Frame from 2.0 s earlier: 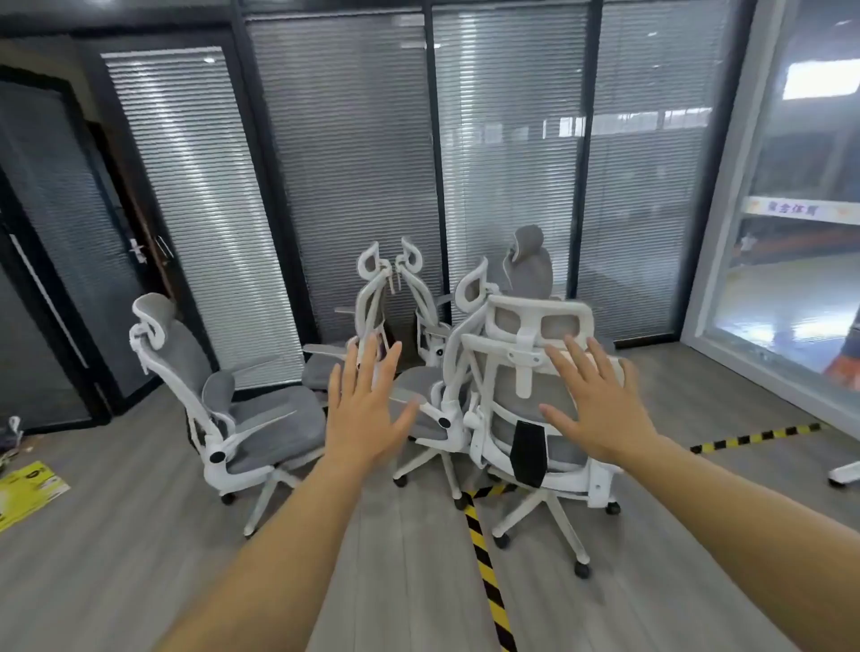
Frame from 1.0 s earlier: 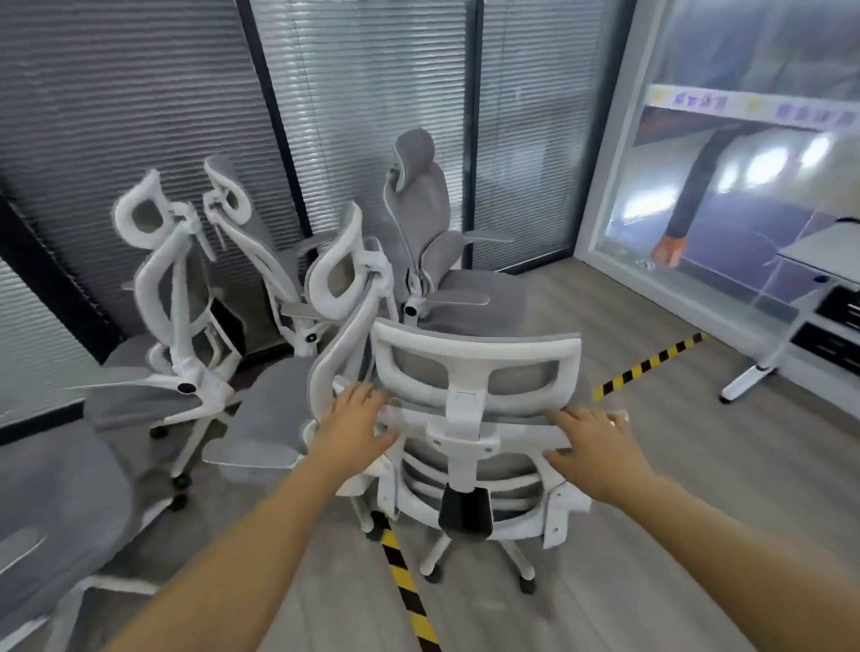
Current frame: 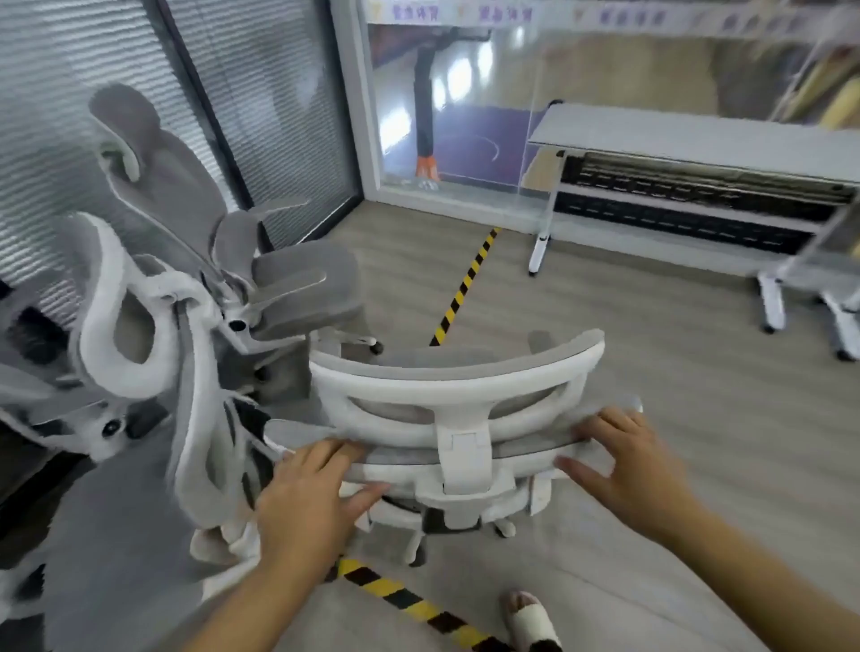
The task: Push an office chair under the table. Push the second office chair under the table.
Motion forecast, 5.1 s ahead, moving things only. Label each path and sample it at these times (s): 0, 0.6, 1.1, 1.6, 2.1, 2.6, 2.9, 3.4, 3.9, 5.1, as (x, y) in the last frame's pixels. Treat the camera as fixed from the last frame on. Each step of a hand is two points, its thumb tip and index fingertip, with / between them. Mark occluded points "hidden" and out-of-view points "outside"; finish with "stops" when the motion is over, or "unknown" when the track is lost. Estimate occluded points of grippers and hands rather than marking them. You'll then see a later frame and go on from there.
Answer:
white and grey office chair: (454, 457) (582, 554) (796, 618) outside outside outside outside outside outside hidden
left hand: (386, 479)/(362, 453) (509, 564)/(498, 505) (808, 619)/(748, 547) outside outside outside outside outside outside unknown
right hand: (560, 458)/(574, 444) outside outside outside outside outside outside outside outside unknown

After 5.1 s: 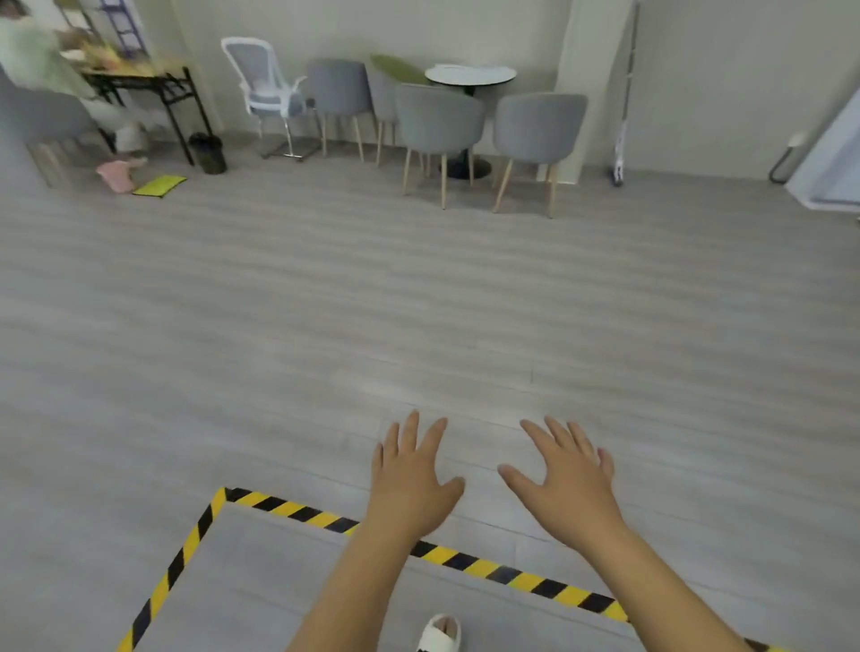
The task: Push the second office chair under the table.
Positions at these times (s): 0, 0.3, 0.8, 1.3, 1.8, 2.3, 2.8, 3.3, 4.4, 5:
left hand: (464, 469)/(443, 409) (590, 437)/(585, 384) outside outside outside outside outside outside outside outside
right hand: (504, 456)/(523, 413) (684, 442)/(720, 420) outside outside outside outside outside outside outside outside

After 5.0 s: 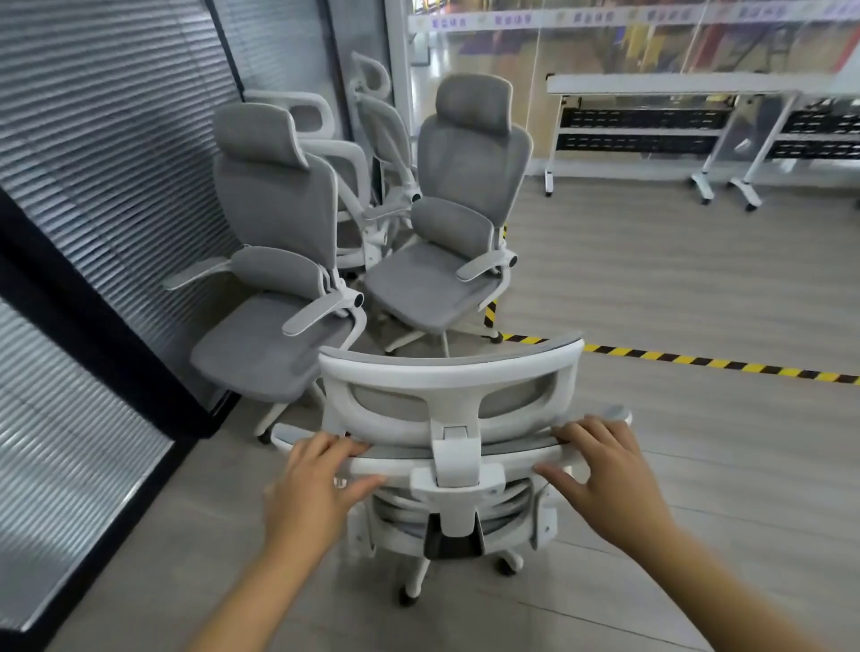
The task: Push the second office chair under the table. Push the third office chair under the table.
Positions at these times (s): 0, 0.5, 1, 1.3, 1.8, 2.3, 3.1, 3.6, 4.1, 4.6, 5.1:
white and grey office chair: (453, 470) (548, 408) (644, 332) (699, 285) (767, 240) (836, 180) outside outside outside outside outside
left hand: (388, 478)/(368, 455) (542, 379)/(529, 359) (646, 270)/(631, 259) (700, 219)/(685, 212) (769, 173)/(756, 170) (837, 131)/(820, 132) outside/(854, 80) outside outside outside outside
right hand: (541, 464)/(553, 442) (684, 381)/(690, 365) (761, 288)/(771, 281) (808, 227)/(824, 225) outside outside outside outside outside outside outside

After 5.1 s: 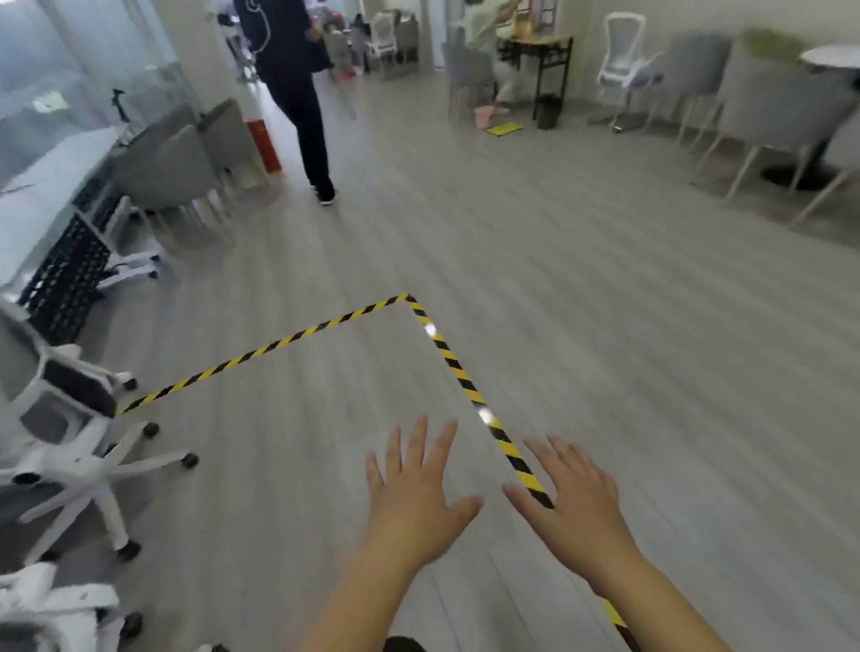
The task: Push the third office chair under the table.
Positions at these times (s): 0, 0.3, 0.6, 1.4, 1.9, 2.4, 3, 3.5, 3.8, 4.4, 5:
left hand: (480, 488)/(451, 414) (712, 477)/(697, 396) outside unknown
right hand: (509, 477)/(528, 429) (809, 507)/(851, 483) outside unknown

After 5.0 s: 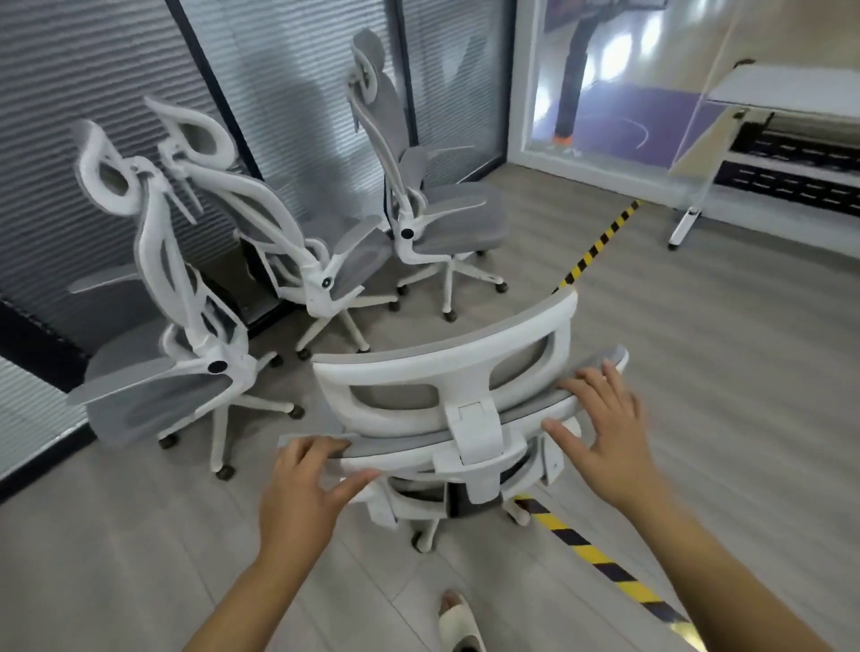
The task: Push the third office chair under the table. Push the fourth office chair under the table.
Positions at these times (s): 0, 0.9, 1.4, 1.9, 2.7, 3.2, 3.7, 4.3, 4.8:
white and grey office chair: (457, 437) (594, 522) (691, 477) (826, 368) outside outside outside outside outside
left hand: (378, 473)/(353, 449) (492, 491)/(498, 454) (612, 402)/(605, 385) (777, 290)/(754, 285) outside outside outside outside outside
right hand: (550, 418)/(556, 388) (731, 627)/(780, 599) (855, 570)/outside outside outside outside outside outside outside

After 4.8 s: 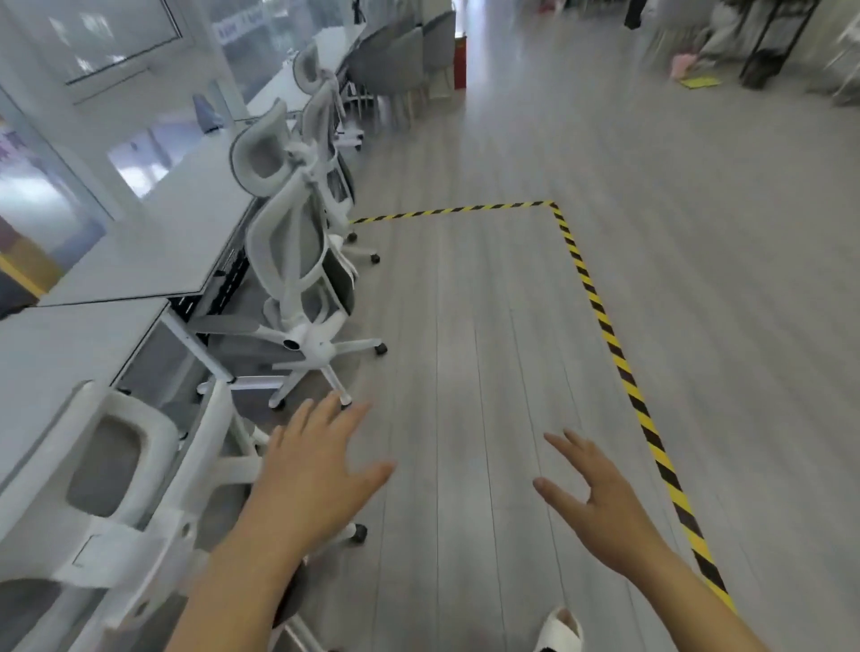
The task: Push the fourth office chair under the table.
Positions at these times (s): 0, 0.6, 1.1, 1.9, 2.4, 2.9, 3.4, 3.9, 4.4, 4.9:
left hand: (395, 450)/(370, 383) outside outside unknown
right hand: (537, 477)/(546, 428) outside outside unknown

